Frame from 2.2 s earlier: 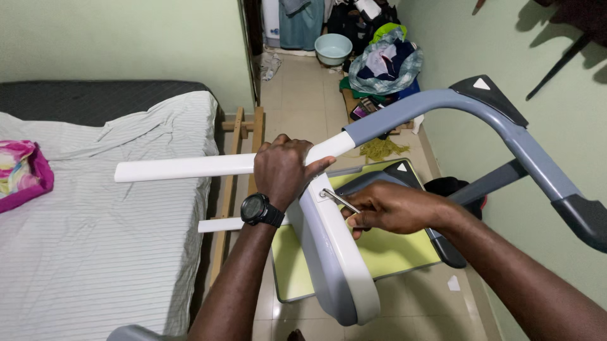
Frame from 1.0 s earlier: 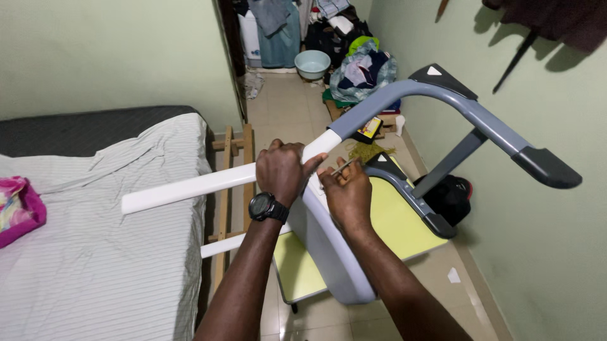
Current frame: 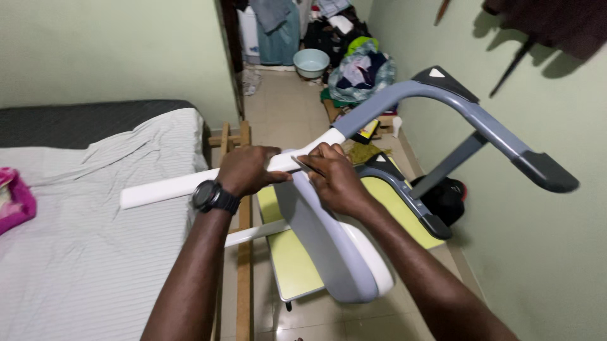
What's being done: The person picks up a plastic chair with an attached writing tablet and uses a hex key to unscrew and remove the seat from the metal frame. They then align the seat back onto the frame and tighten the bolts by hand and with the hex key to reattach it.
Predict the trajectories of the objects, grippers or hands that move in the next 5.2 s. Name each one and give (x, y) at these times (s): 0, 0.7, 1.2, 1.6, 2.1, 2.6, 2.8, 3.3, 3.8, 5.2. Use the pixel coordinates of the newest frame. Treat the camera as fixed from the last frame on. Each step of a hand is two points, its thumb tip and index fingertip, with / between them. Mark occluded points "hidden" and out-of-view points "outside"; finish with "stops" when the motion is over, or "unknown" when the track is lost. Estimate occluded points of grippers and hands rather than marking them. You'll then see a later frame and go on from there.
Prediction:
metal hex key: (305, 166) (332, 193) (331, 172) (313, 163) (286, 176) (329, 190) (332, 183) (314, 167) hidden (288, 163)
left hand: (289, 180)/(278, 154) (298, 170)/(280, 146) (309, 186)/(311, 180) (305, 191)/(310, 176) (275, 171)/(277, 155) (307, 192)/(308, 181) (313, 191)/(315, 179) (316, 189)/(314, 180) (293, 201)/(295, 192) (305, 194)/(303, 188)
right hand: (312, 177)/(300, 160) (332, 216)/(329, 202) (343, 172)/(341, 159) (310, 164)/(312, 144) (301, 185)/(291, 173) (330, 212)/(330, 203) (345, 193)/(348, 185) (310, 156)/(317, 149) (316, 211)/(298, 201) (299, 171)/(294, 152)

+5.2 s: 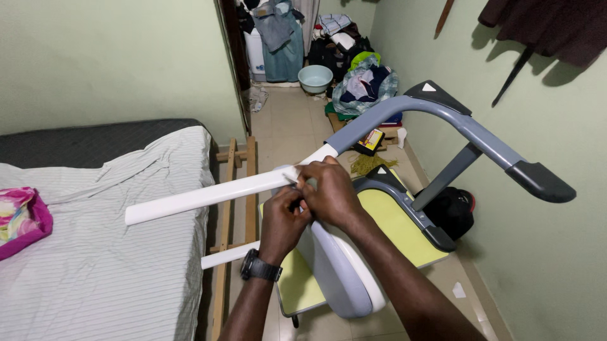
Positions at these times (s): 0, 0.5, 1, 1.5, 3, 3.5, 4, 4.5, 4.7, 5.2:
metal hex key: (291, 180) (326, 212) (333, 188) (293, 176) (323, 181) (287, 206) (329, 200) (333, 187) (330, 183) (331, 175)
small metal bolt: hidden (315, 206) (320, 196) hidden (320, 196) (320, 197) (320, 199) (320, 197) (321, 194) (319, 184)
left hand: (308, 210)/(306, 204) (310, 212)/(310, 197) (320, 204)/(316, 194) (305, 204)/(310, 201) (319, 204)/(315, 192) (298, 216)/(297, 201) (316, 201)/(319, 191) (322, 203)/(320, 191) (322, 201)/(319, 190) (321, 192)/(317, 184)
right hand: (301, 187)/(297, 169) (329, 233)/(320, 223) (347, 188)/(348, 177) (302, 184)/(298, 166) (328, 167)/(323, 161) (298, 210)/(288, 194) (349, 233)/(330, 214) (353, 193)/(342, 178) (346, 186)/(338, 175) (349, 175)/(342, 167)

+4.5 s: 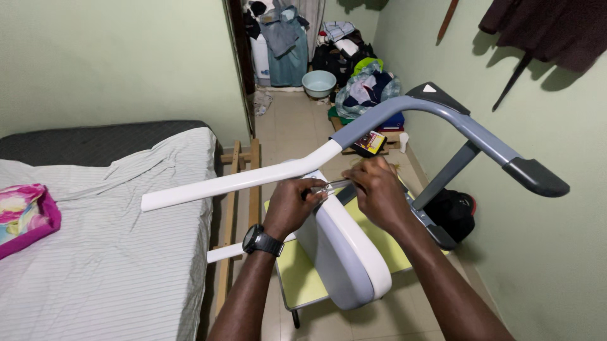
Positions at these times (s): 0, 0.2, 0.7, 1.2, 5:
metal hex key: (337, 182) (334, 178) (335, 170) (356, 151) hidden
small metal bolt: (324, 191) (325, 189) (324, 178) (344, 162) (169, 227)
left hand: (326, 197)/(324, 186) (326, 195)/(323, 185) (325, 186)/(322, 179) (338, 165)/(340, 159) (163, 235)/(170, 232)
right hand: (356, 188)/(346, 174) (350, 181)/(342, 171) (352, 171)/(345, 162) (369, 158)/(371, 154) unknown

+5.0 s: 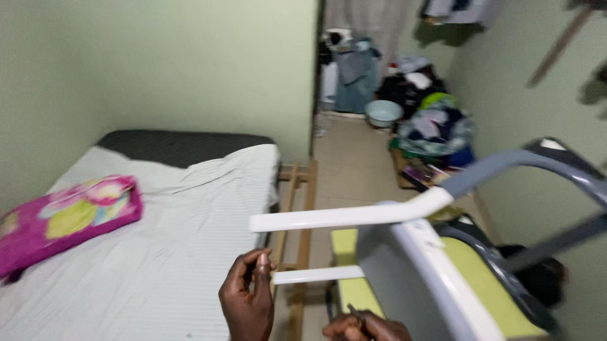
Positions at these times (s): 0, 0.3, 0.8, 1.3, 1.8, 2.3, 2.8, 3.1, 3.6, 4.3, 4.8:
metal hex key: hidden (451, 269) (413, 225) (406, 224) (409, 217) (413, 222) (418, 222) (415, 221) (419, 225) stops
small metal bolt: (268, 252) (244, 280) (195, 337) stops
left hand: (263, 260)/(268, 257) (407, 251)/(404, 236) (411, 236)/(403, 216) (403, 230)/(403, 215) (409, 227)/(409, 219) (405, 230)/(403, 221) (404, 229)/(404, 222) (423, 226)/(404, 218) (434, 231)/(406, 223) (437, 236)/(406, 231) (432, 232)/(403, 229)

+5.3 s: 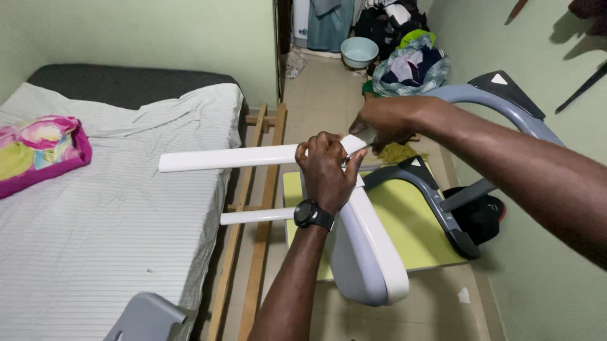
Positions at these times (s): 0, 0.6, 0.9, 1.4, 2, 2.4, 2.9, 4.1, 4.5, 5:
metal hex key: (355, 154) (359, 137) (351, 143) (343, 147) (347, 142) (349, 138) (327, 133) hidden (346, 181) (345, 168)
left hand: (363, 154)/(345, 157) (355, 147)/(342, 145) (351, 157)/(333, 127) (336, 162)/(336, 115) (328, 150)/(334, 112) (332, 152)/(331, 109) (330, 143)/(331, 121) (345, 154)/(325, 157) (348, 142)/(333, 155) (332, 165)/(338, 157)
right hand: (375, 154)/(354, 140) (363, 130)/(376, 138) (349, 136)/(364, 144) (347, 134)/(364, 131) (345, 139)/(359, 131) (342, 143)/(354, 135) (333, 146)/(332, 134) (345, 163)/(339, 135) (350, 170)/(359, 161) (346, 185)/(352, 170)

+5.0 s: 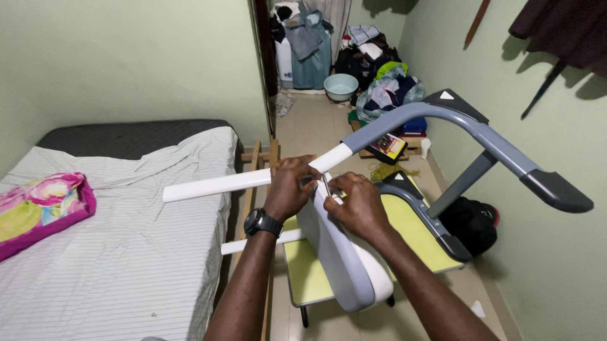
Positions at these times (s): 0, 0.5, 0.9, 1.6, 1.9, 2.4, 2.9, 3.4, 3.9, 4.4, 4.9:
metal hex key: (326, 187) (338, 173) (332, 164) (337, 169) (339, 171) (343, 175) (330, 163) (301, 161) (317, 172) (333, 182) (331, 163)
left hand: (316, 186)/(320, 178) (325, 178)/(323, 175) (325, 180)/(319, 174) (277, 172)/(266, 163) (280, 172)/(268, 169) (279, 173)/(270, 166) (325, 182)/(324, 171) (299, 175)/(287, 151) (311, 192)/(300, 194) (326, 199)/(324, 190) (325, 182)/(320, 176)
right hand: (328, 201)/(333, 187) (354, 176)/(360, 172) (338, 153)/(347, 159) (301, 166)/(298, 157) (298, 194)/(299, 187) (359, 180)/(358, 172) (340, 152)/(338, 144) (304, 163)/(299, 150) (312, 186)/(315, 177) (343, 191)/(341, 181) (345, 156)/(340, 152)

